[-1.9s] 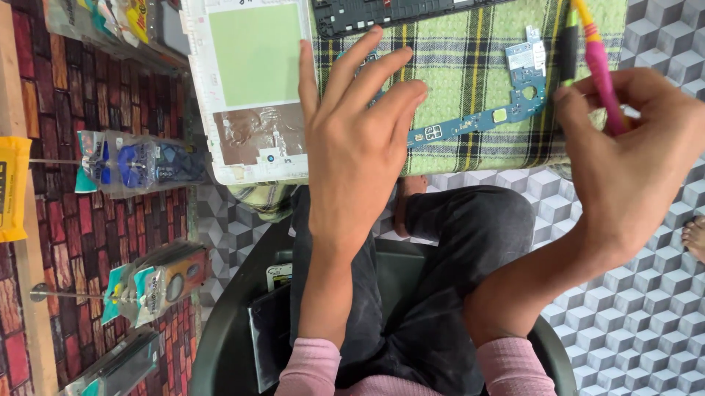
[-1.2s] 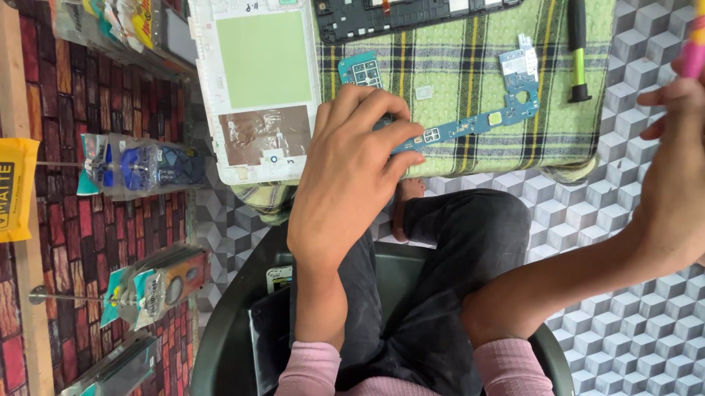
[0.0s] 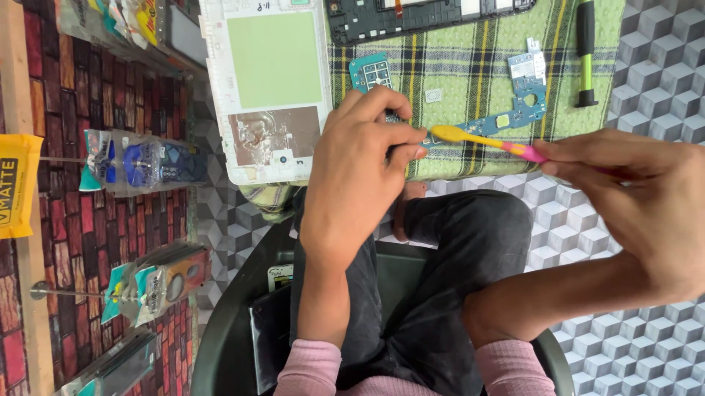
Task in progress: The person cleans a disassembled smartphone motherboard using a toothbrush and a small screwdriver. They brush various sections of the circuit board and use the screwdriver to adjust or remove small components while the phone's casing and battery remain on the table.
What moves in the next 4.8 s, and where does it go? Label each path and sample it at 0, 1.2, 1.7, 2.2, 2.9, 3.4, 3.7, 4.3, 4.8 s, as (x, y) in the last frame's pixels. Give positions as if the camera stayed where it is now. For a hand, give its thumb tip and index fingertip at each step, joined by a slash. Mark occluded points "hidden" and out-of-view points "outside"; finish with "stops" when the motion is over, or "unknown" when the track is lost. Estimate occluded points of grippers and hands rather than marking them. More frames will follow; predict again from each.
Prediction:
yellow and pink toothbrush: (524, 151) (517, 155) (531, 155) (521, 152) (517, 148) (679, 11) (661, 13) (642, 25) (684, 51)
left hand: (421, 145)/(422, 133) (422, 149)/(412, 132) (419, 147)/(409, 131) (420, 147)/(410, 133) (420, 148)/(413, 131) (420, 149)/(412, 131) (416, 152)/(413, 131) (411, 154)/(414, 119) (408, 159)/(404, 118)
right hand: (553, 158)/(543, 140) (547, 164)/(543, 144) (560, 164)/(552, 143) (549, 160)/(546, 141) (548, 157)/(544, 136) (685, 53)/(672, 42) (684, 42)/(670, 30) (669, 47)/(649, 34) outside/(699, 65)

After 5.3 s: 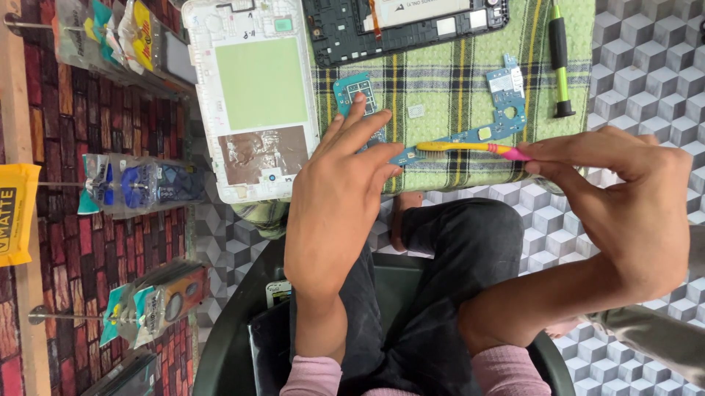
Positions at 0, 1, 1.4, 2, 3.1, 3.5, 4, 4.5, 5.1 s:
yellow and pink toothbrush: (508, 152) (664, 48) (518, 149) (514, 154) (513, 150) (505, 152) (509, 154) (518, 152) (498, 153)
right hand: (529, 166)/(529, 140) (669, 98)/(673, 75) (537, 163)/(540, 143) (528, 161)/(531, 135) (525, 155)/(532, 132) (523, 161)/(527, 140) (524, 162)/(529, 137) (533, 161)/(539, 137) (518, 161)/(522, 142)

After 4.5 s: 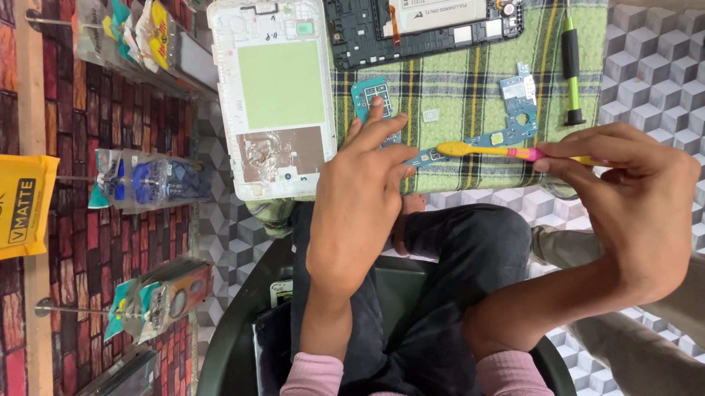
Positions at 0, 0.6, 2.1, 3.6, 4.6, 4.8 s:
yellow and pink toothbrush: (527, 154) (507, 155) (617, 124) (491, 160) (515, 162) (502, 158)
left hand: (401, 167)/(411, 153) (400, 164)/(410, 155) (127, 165)/(238, 34) (406, 176)/(360, 80) stops
right hand: (542, 162)/(548, 139) (527, 162)/(531, 144) (637, 136)/(630, 136) (516, 164)/(516, 149) (531, 165)/(534, 146) (523, 163)/(524, 147)

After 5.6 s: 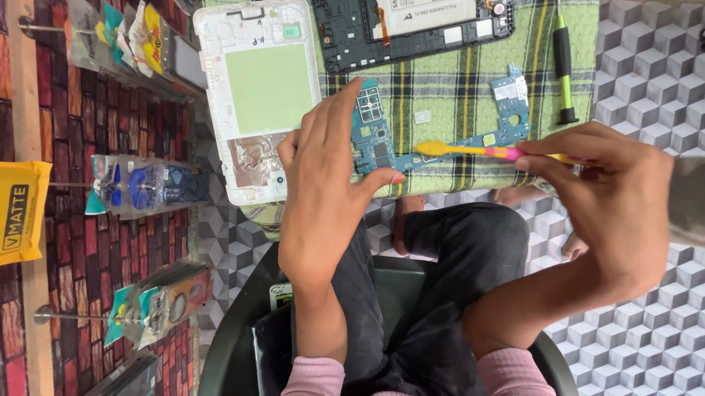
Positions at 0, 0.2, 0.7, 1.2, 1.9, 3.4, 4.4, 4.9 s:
yellow and pink toothbrush: (504, 153) (509, 156) (555, 146) outside (582, 160) (547, 79) stops
green and black screwdriver: (562, 57) (562, 57) (562, 57) (562, 57) (562, 57) (561, 64) (551, 166) (556, 158)
left hand: (401, 177)/(355, 83) (403, 178)/(355, 83) (400, 175)/(354, 81) (438, 176)/(435, 138) (433, 163)/(434, 148) (476, 164)/(473, 133) (509, 160)/(494, 97) (509, 159)/(493, 94)
right hand: (525, 158)/(527, 139) (521, 160)/(527, 139) (576, 157)/(577, 141) (697, 128)/(676, 122) (606, 163)/(603, 146) (570, 106)/(576, 101) (548, 176)/(554, 154) (542, 164)/(553, 144)

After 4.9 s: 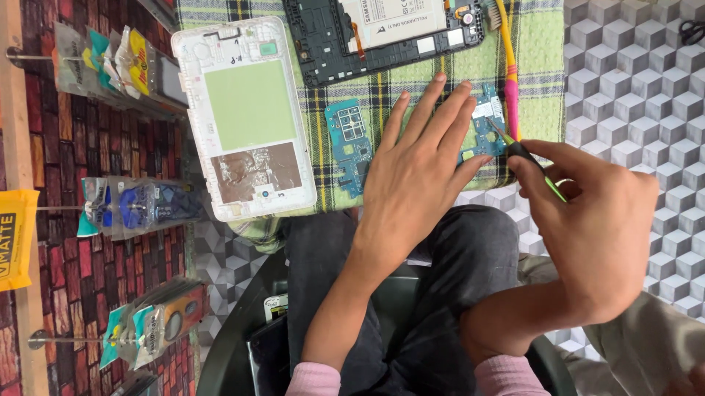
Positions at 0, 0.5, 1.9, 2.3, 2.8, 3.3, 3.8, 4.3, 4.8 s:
green and black screwdriver: (527, 160) (532, 159) (496, 164) (494, 163) (514, 175) (532, 167) (533, 175) (537, 164) (513, 161)
blue motherboard: (430, 162) hidden (432, 162) (432, 163) (433, 163) (435, 159) (421, 173) stops
right hand: (518, 165)/(528, 144) (525, 153)/(526, 140) (488, 158)/(495, 143) (487, 159)/(495, 142) (513, 161)/(513, 145) (524, 165)/(538, 148) (525, 181)/(538, 161) (539, 169)/(541, 152) (507, 156)/(505, 146)

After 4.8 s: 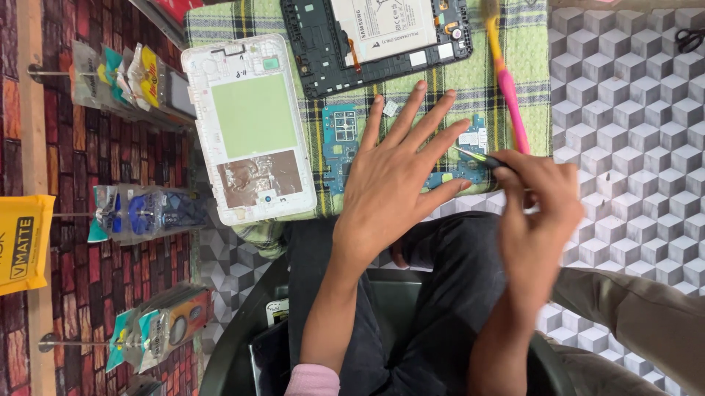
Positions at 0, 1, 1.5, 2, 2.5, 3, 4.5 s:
green and black screwdriver: (500, 166) (503, 191) (502, 193) (503, 190) (504, 188) (498, 184) (523, 199)
metal shield cover with white label: (469, 139) (469, 139) (469, 139) (469, 139) (469, 139) (346, 249) hidden
right hand: (496, 161)/(493, 152) (498, 190)/(509, 175) (499, 192)/(508, 177) (501, 189)/(507, 178) (503, 187)/(510, 178) (489, 187)/(502, 177) (521, 196)/(532, 181)

